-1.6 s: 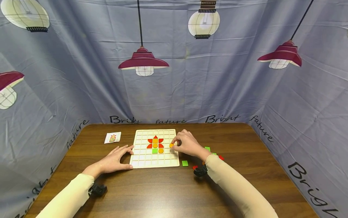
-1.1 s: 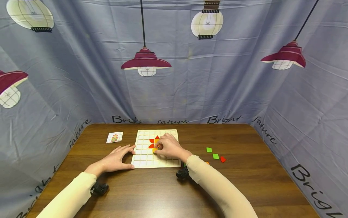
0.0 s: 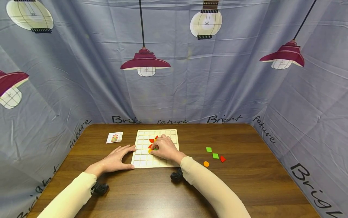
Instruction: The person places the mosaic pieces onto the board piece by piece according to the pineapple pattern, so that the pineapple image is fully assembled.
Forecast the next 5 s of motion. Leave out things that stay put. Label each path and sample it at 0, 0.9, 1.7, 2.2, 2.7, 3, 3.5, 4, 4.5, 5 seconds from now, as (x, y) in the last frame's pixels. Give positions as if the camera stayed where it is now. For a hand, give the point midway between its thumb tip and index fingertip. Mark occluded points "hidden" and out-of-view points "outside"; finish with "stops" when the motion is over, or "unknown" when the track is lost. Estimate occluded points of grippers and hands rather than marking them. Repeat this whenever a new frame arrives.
right hand: (154, 152) (153, 152) (169, 139) (192, 143) (204, 160) (209, 166) stops

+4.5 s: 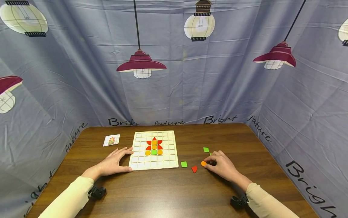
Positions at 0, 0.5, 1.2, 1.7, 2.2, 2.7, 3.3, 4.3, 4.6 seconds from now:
orange round tile: (204, 163) (204, 164) (204, 163) (204, 163) (194, 156) (167, 152) (154, 158) stops
right hand: (207, 165) (207, 165) (208, 165) (207, 165) (198, 159) (170, 154) (157, 159) (174, 148) (193, 145)

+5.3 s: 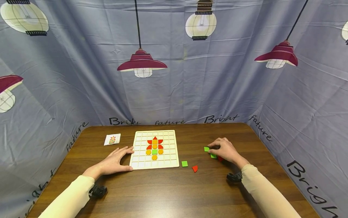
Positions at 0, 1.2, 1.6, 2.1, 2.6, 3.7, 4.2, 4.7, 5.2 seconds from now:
green square tile: (207, 149) (207, 147) (206, 147) (192, 146) (166, 155) (161, 157) stops
right hand: (212, 149) (212, 149) (212, 149) (197, 148) (171, 156) (166, 157) (166, 157) (167, 156) (185, 149)

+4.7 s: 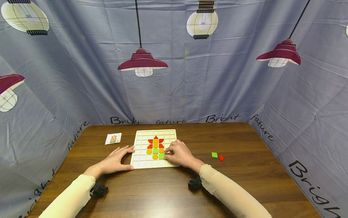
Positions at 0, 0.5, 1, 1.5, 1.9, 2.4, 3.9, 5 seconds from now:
green square tile: (185, 163) (185, 163) (185, 163) (185, 163) (186, 163) (185, 164) (186, 162) (149, 156)
right hand: (168, 156) (186, 148) (191, 161) (190, 165) (190, 165) (191, 165) (191, 164) (154, 156)

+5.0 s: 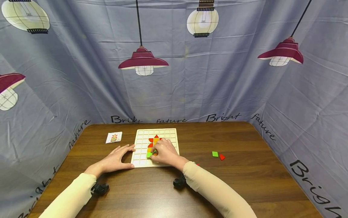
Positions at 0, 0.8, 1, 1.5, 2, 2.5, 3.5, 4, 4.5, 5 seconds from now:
right hand: (155, 155) (155, 156) (155, 156) (174, 146) (202, 145) (222, 153) (225, 158) (227, 158) (226, 157) (229, 157)

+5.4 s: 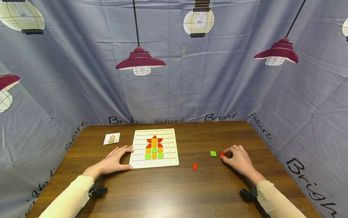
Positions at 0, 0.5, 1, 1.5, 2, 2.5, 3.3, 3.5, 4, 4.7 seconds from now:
red quarter-circle tile: (222, 154) (192, 154) (162, 161) stops
right hand: (227, 156) (195, 156) (166, 163) (165, 163) (166, 162) (164, 162) (166, 160) (176, 155) (210, 152) (220, 155)

